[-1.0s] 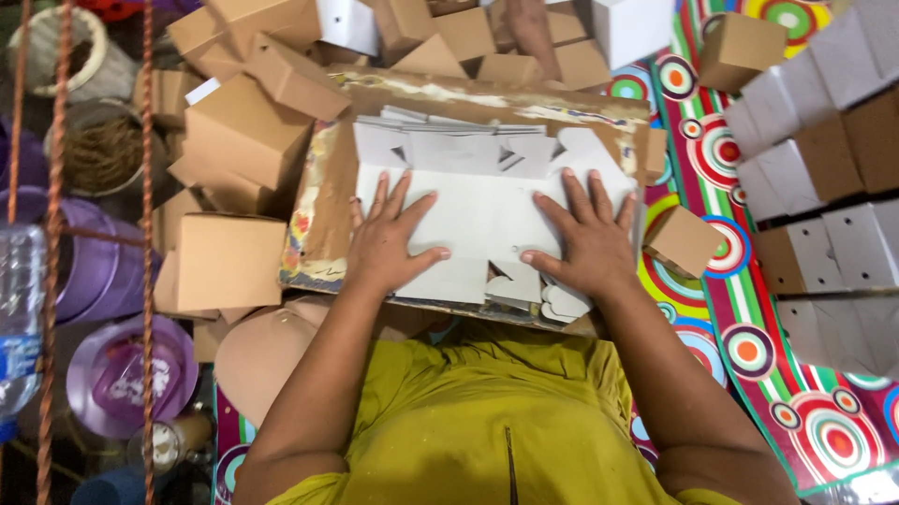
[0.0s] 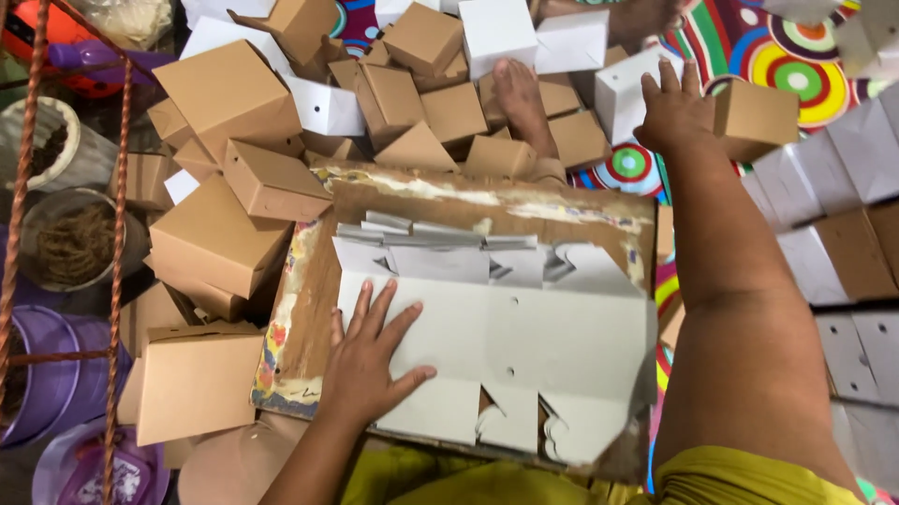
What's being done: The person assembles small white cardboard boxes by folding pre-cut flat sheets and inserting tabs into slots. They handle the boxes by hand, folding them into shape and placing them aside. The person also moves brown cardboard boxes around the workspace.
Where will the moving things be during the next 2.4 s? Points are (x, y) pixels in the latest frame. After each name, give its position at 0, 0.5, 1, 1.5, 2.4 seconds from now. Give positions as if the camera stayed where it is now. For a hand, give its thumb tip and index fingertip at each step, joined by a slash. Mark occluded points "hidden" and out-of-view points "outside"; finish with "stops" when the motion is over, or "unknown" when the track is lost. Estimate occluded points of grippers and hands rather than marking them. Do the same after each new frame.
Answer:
white folded cardboard box with holes: (635, 93) (660, 119) (716, 124) (523, 419) (505, 499)
left hand: (434, 367)/(420, 304) (437, 368)/(421, 303) (430, 362)/(418, 306) (452, 482)/(393, 347) outside/(434, 436)
right hand: (643, 127)/(647, 70) (642, 150)/(649, 91) (766, 127)/(791, 88) (595, 433)/(611, 356) (517, 502)/(634, 407)

